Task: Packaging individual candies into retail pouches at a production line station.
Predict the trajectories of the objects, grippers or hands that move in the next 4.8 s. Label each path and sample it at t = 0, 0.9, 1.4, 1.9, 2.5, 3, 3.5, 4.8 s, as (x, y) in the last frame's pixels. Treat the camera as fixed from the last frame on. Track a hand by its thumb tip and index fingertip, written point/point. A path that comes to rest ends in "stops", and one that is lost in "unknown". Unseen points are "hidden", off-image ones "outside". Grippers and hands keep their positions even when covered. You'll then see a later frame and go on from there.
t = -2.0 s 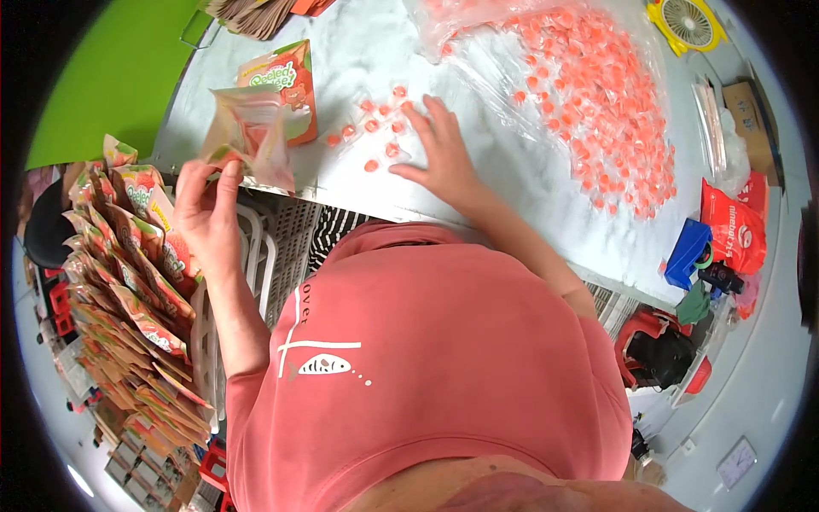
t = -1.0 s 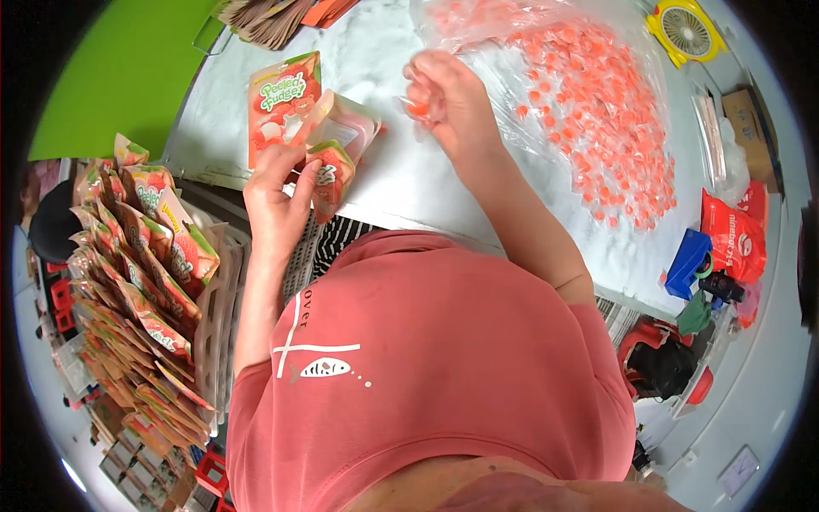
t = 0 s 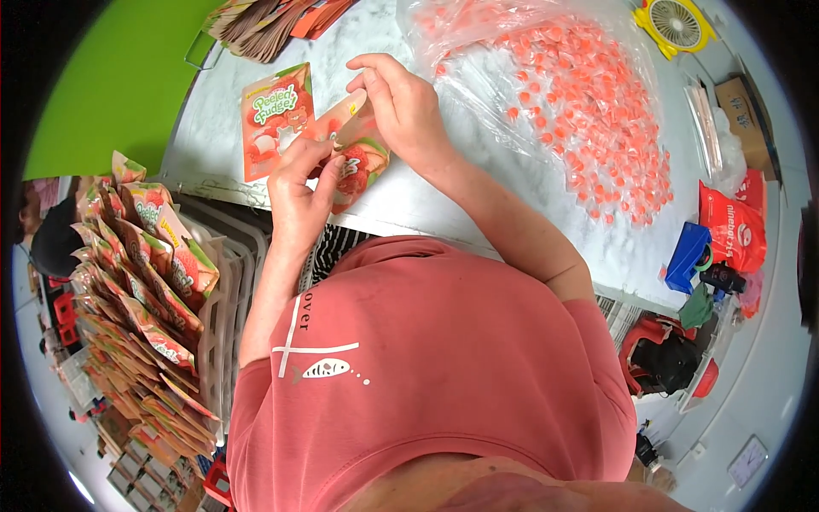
red and green candy pouch: (351, 151) (248, 169) (307, 164) (340, 157) (338, 146) (369, 180) (395, 211) (402, 231)
small handful of wrapped pink candies: hidden (333, 149) (380, 115) (375, 116) hidden hidden hidden hidden
left hand: (338, 158)/(336, 146) (236, 197)/(230, 190) (286, 181)/(278, 171) (326, 162)/(320, 148) (337, 163)/(331, 150) (339, 168)/(321, 122) (386, 183)/(393, 173) (390, 221)/(411, 203)
right hand: (364, 77)/(355, 76) (337, 168)/(333, 144) (376, 69)/(369, 74) (338, 95)/(336, 85) (361, 170)/(354, 131) (389, 210)/(376, 206) (402, 242)/(407, 217) (421, 266)/(422, 253)

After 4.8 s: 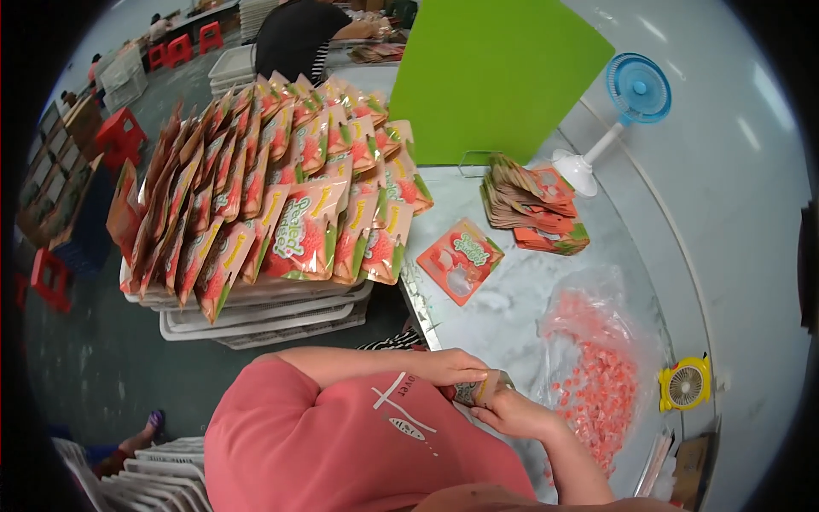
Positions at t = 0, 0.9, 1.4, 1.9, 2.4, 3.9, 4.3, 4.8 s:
red and green candy pouch: (479, 389) (470, 383) (467, 378) (462, 376) (462, 380) (453, 391) stops
left hand: (485, 379)/(492, 382) (474, 374)/(487, 371) (472, 369)/(487, 364) (434, 367)/(445, 365) (455, 374)/(465, 368) stops
right hand: (472, 414)/(473, 410) (466, 398)/(468, 392) (469, 393)/(470, 383) (475, 390)/(469, 376) (470, 395)/(470, 383) (456, 401)/(459, 393) stops

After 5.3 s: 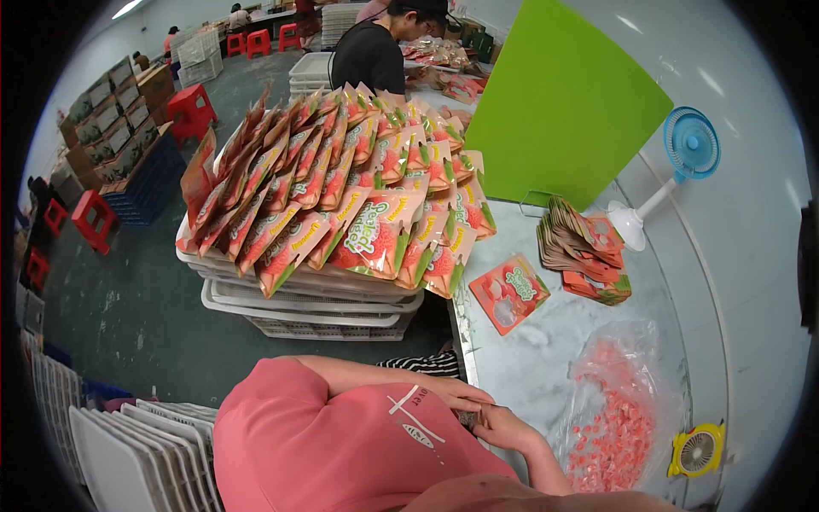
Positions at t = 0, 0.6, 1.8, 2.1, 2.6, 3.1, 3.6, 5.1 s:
red and green candy pouch: (470, 417) (470, 414) (480, 407) (483, 412) (478, 409) (477, 413) (472, 410) (467, 398)
left hand: (478, 410)/(494, 404) (479, 409)/(496, 405) (481, 398)/(490, 397) (484, 403)/(492, 400) (487, 399)/(493, 396) (487, 404)/(492, 401) (480, 401)/(482, 396) (467, 377)/(468, 381)
right hand: (473, 429)/(477, 419) (470, 423)/(474, 410) (491, 413)/(500, 415) (495, 414)/(504, 413) (496, 409)/(504, 410) (497, 409)/(504, 408) (485, 408)/(490, 408) (494, 418)/(498, 419)

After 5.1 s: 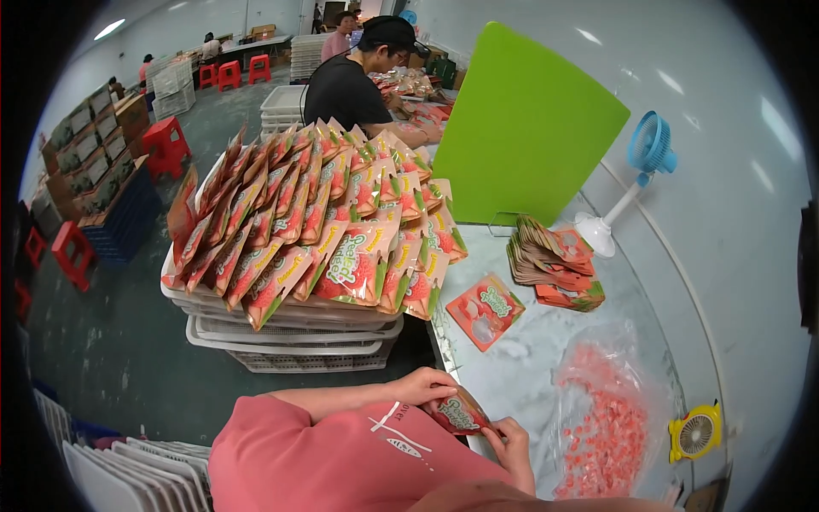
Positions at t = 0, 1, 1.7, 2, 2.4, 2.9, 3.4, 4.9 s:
left hand: (453, 392)/(454, 396) (454, 386)/(459, 388) (457, 389)/(462, 387) (457, 393)/(464, 387) (448, 397)/(454, 394) (454, 405)/(460, 403) (449, 411)/(456, 408) (451, 391)/(453, 395)
right hand: (484, 429)/(488, 429) (485, 435)/(490, 434) (476, 432)/(486, 433) (474, 417)/(482, 417) (473, 419)/(478, 420) (466, 417)/(469, 417) (455, 415)/(461, 413) (492, 419)/(492, 429)

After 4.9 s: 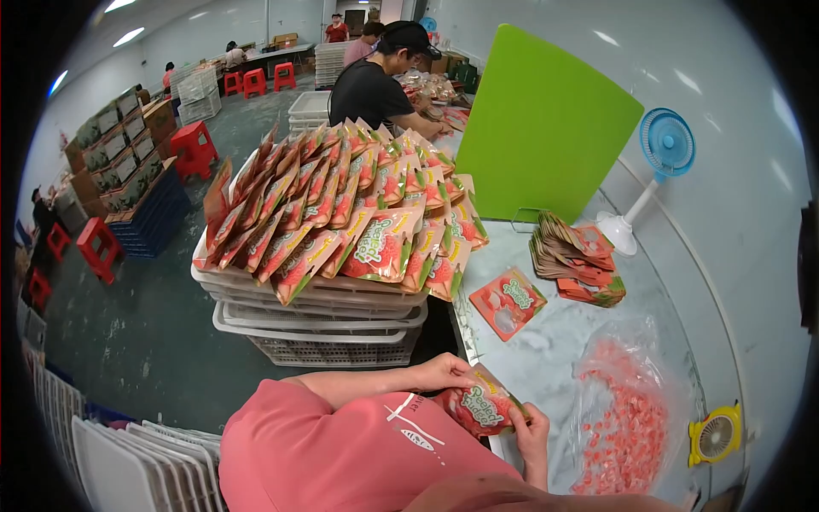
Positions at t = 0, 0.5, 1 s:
left hand: (472, 381)/(474, 386) (473, 372)/(474, 379) (458, 389)/(461, 392)
right hand: (511, 409)/(511, 420) (516, 405)/(513, 415) (498, 419)/(499, 421)

